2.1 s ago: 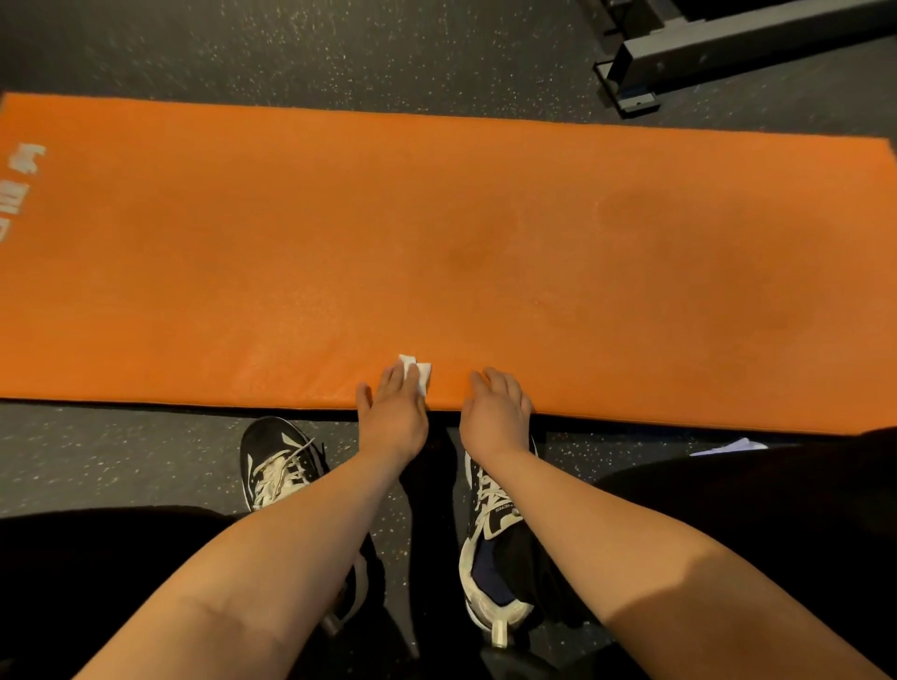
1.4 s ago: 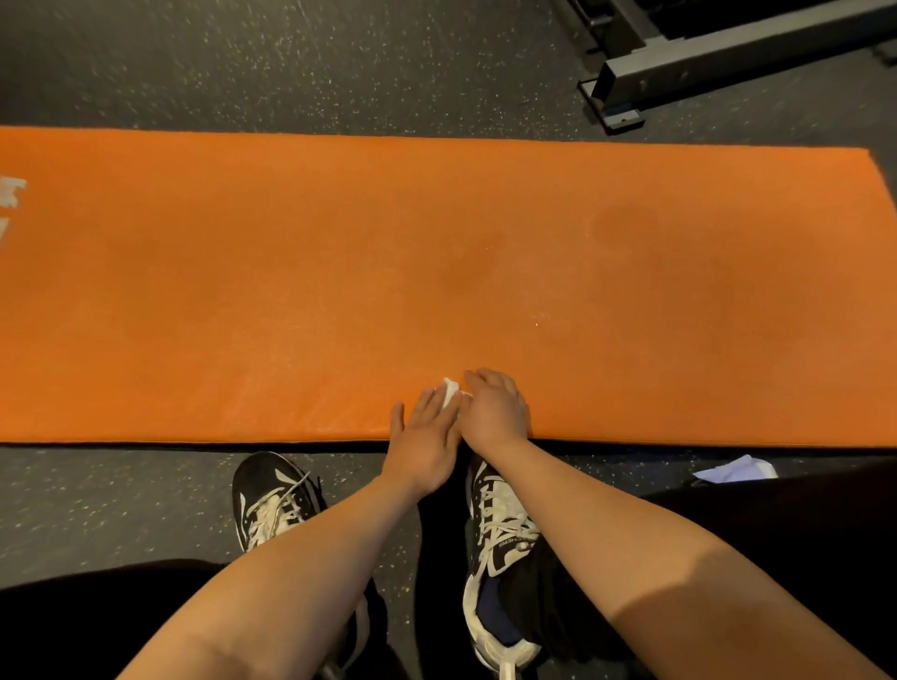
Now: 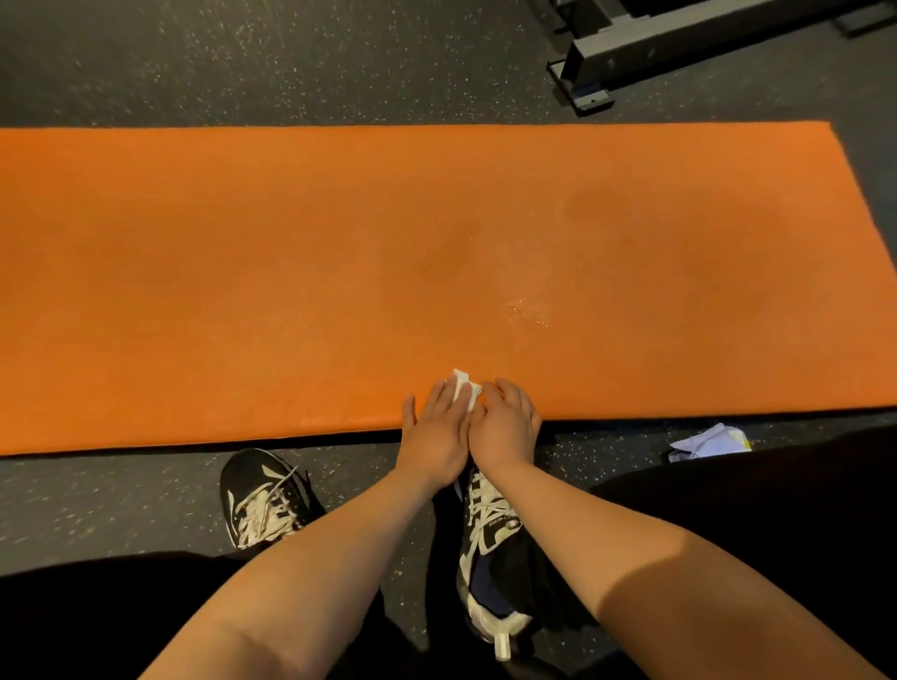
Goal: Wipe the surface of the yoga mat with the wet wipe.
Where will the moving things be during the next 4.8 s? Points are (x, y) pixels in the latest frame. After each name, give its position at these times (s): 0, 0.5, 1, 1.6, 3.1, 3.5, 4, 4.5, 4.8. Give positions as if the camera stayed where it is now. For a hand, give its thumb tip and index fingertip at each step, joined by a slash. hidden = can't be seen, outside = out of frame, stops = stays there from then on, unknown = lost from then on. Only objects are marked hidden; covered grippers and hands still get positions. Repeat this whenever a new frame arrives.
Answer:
white wet wipe: (467, 388) (471, 397) (475, 410) (467, 397) (487, 354) (483, 388) (490, 386) (496, 390) (497, 390)
left hand: (468, 410)/(468, 381) (469, 418)/(470, 386) (467, 423)/(478, 403) (451, 381)/(456, 397) (455, 426)/(445, 375) (428, 361)/(431, 360) (469, 414)/(473, 392) (467, 421)/(467, 407) (469, 412)/(468, 416)
right hand: (483, 399)/(488, 379) (493, 403)/(493, 385) (490, 421)/(487, 399) (489, 396)/(490, 384) (491, 395)/(486, 347) (492, 418)/(485, 380) (484, 414)/(489, 378) (503, 408)/(501, 377) (504, 406)/(507, 378)

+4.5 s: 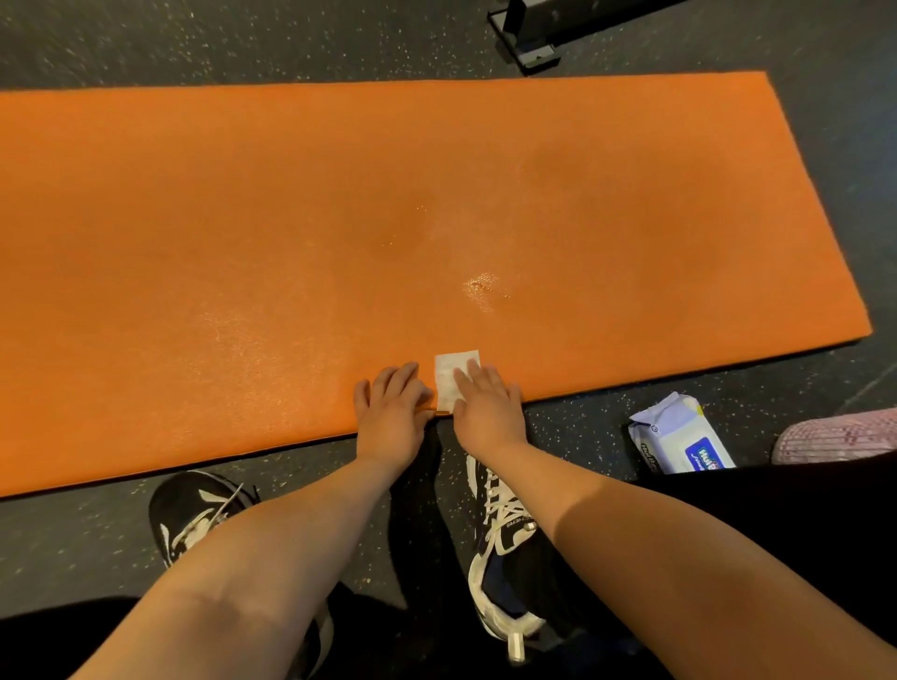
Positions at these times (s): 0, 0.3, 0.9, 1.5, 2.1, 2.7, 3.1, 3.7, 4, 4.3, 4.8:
white wet wipe: (455, 377) (457, 377) (442, 373) (421, 396) (447, 395) (466, 379) (443, 356) (450, 314) (409, 327) (404, 333) (411, 314)
left hand: (427, 412)/(426, 398) (429, 403)/(428, 407) (411, 395)/(410, 403) (388, 426)/(391, 431) (400, 425)/(397, 436) (415, 422)/(418, 388) (412, 394)/(415, 368) (402, 358)/(399, 330) (399, 362)/(391, 329) (396, 366)/(389, 333) (378, 350)/(371, 315)
right hand: (464, 395)/(460, 363) (465, 394)/(466, 363) (449, 389)/(442, 367) (428, 415)/(423, 389) (455, 413)/(451, 384) (468, 405)/(473, 363) (441, 382)/(444, 341) (456, 348)/(454, 303) (424, 355)/(415, 316) (405, 366)/(402, 330) (421, 343)/(415, 302)

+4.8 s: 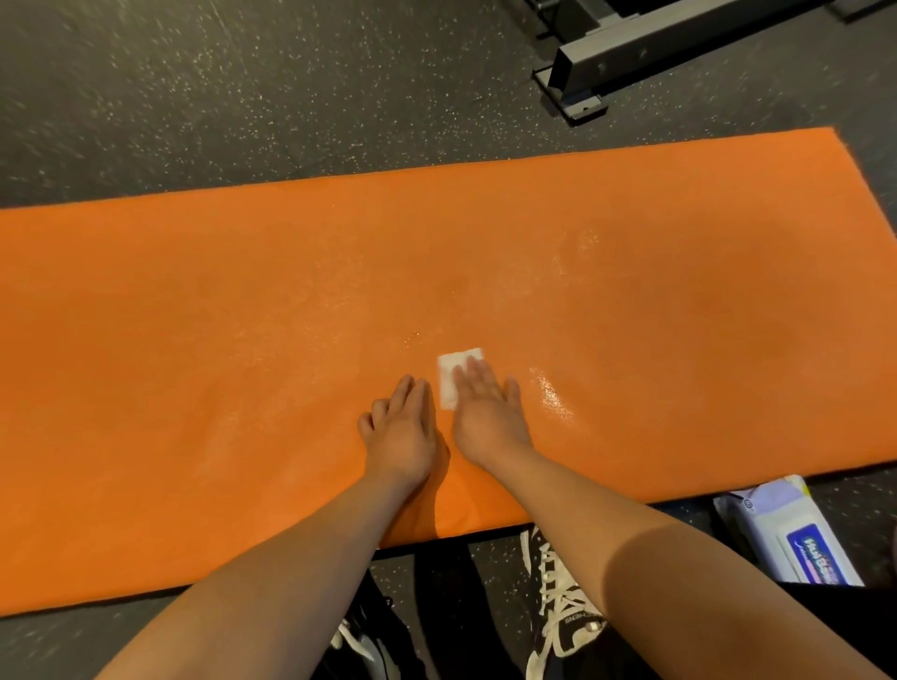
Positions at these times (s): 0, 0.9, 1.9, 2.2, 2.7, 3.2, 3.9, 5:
white wet wipe: (458, 374) (420, 350) (447, 331) (420, 317) (450, 312) (469, 328) (476, 264) (417, 237)
left hand: (425, 414)/(418, 376) (397, 396)/(391, 363) (394, 388)/(392, 350) (392, 362)/(388, 326) (402, 366)/(393, 334) (411, 372)/(406, 341) (400, 324)/(393, 293) (391, 274)/(384, 249)
right hand: (469, 406)/(462, 361) (414, 384)/(413, 346) (435, 363)/(431, 329) (408, 359)/(396, 329) (440, 342)/(438, 311) (450, 357)/(452, 326) (461, 290)/(467, 262) (400, 273)/(392, 244)

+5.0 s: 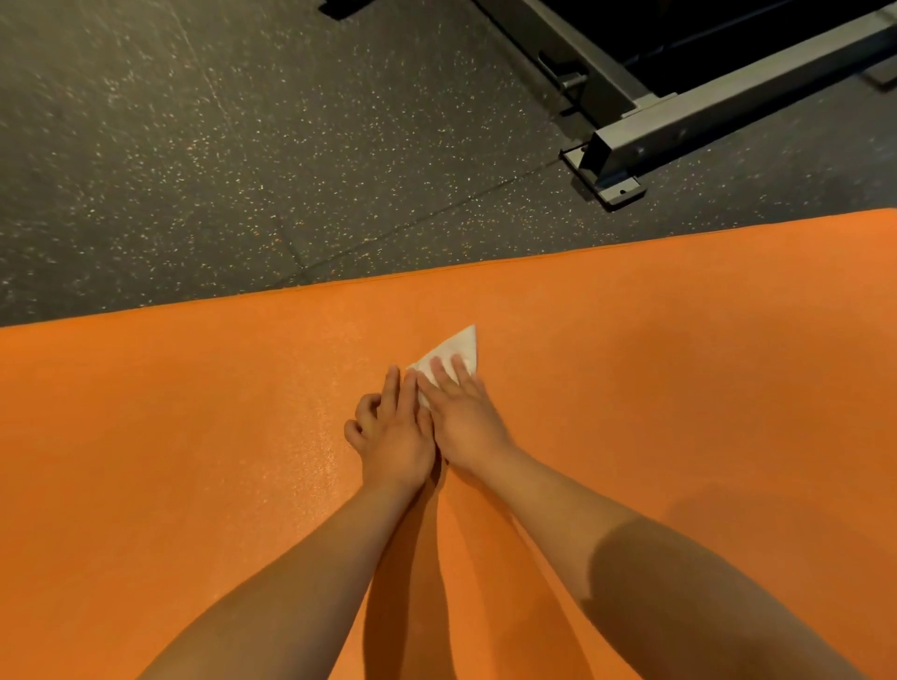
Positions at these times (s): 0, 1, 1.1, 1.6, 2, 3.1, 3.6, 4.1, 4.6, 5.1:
white wet wipe: (448, 358) (482, 362) (470, 365) (444, 357) (442, 364) (481, 286) (406, 281) (438, 361) (521, 527) (580, 656)
left hand: (419, 406)/(409, 371) (423, 408)/(415, 374) (420, 409)/(414, 374) (416, 400)/(411, 372) (416, 405)/(411, 375) (403, 349)/(391, 320) (394, 350)/(376, 318) (429, 427)/(414, 393) (494, 612)/(476, 555) outside/(537, 671)
right hand: (430, 403)/(418, 365) (478, 399)/(469, 357) (452, 401)/(447, 360) (427, 397)/(420, 360) (426, 407)/(418, 368) (479, 324)/(470, 276) (401, 315)/(385, 282) (434, 406)/(415, 369) (523, 582)/(490, 529) outside/(546, 651)

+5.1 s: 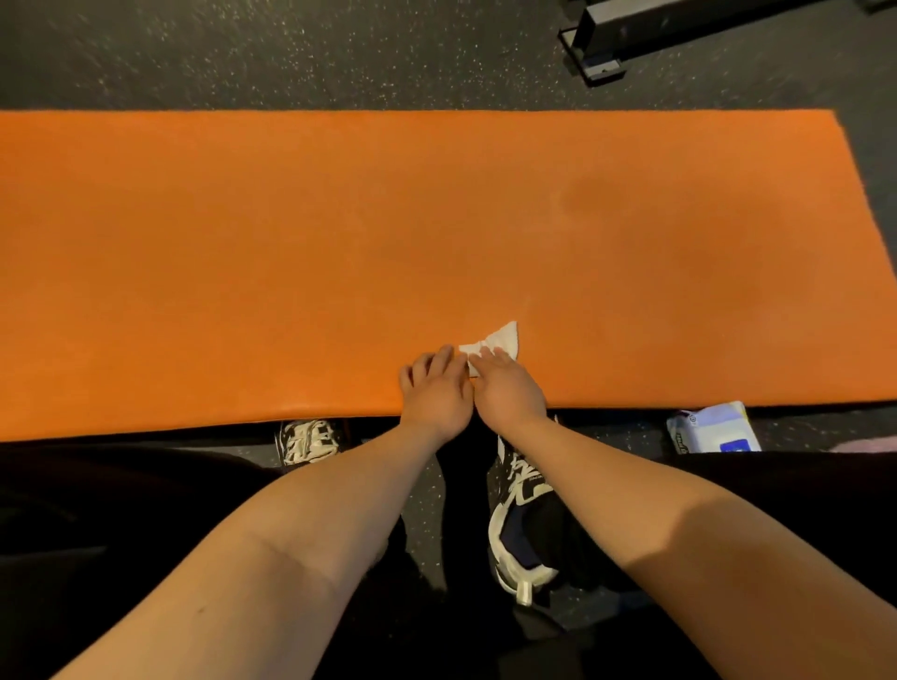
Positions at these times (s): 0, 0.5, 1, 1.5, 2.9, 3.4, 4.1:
white wet wipe: (492, 346) (533, 350) (527, 354) (481, 348) (558, 361) (562, 362) (513, 345)
left hand: (469, 378)/(463, 353) (499, 405)/(489, 363) (490, 384)/(497, 363) (440, 389)/(447, 356) (492, 390)/(489, 355) (489, 380)/(489, 358) (497, 357)/(502, 345)
right hand: (482, 371)/(472, 349) (515, 377)/(513, 350) (509, 367)/(502, 356) (467, 372)/(462, 351) (540, 381)/(547, 350) (539, 386)/(544, 347) (524, 366)/(515, 332)

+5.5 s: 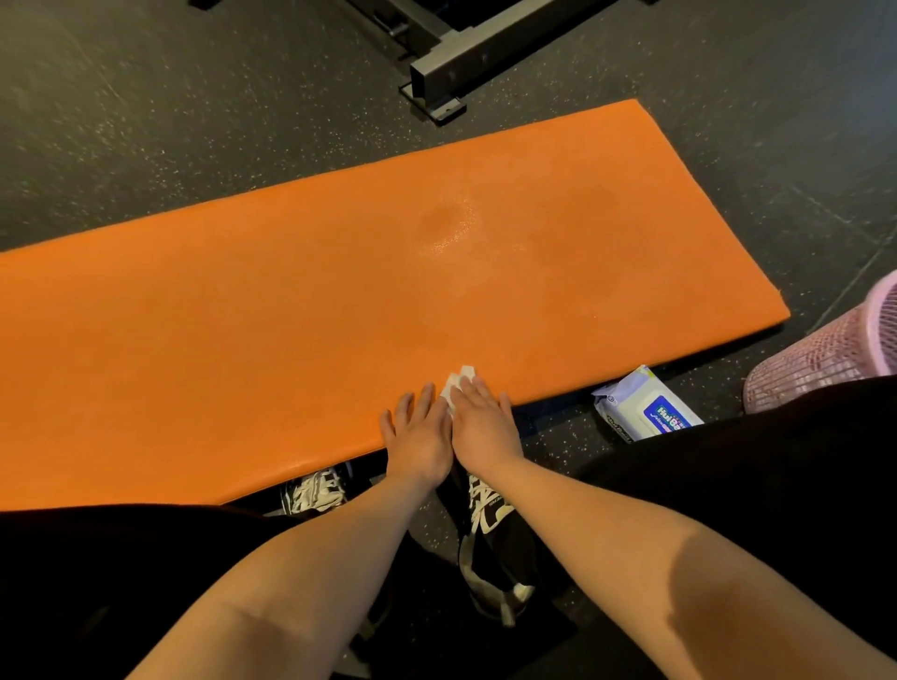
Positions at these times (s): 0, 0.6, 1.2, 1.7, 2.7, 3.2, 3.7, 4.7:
white wet wipe: (460, 386) (483, 378) (445, 374) (415, 376) (427, 392) (433, 384) (469, 368) (476, 331)
left hand: (444, 411)/(447, 395) (434, 413)/(434, 389) (434, 393)/(434, 390) (412, 387)/(401, 371) (412, 383)/(388, 349) (416, 381)/(423, 379) (441, 362)/(450, 354) (416, 364)/(410, 335)
right hand: (458, 408)/(454, 381) (494, 403)/(488, 364) (454, 382)/(448, 357) (430, 389)/(426, 358) (444, 384)/(432, 370) (446, 364)/(443, 374) (491, 362)/(486, 349) (465, 354)/(463, 321)

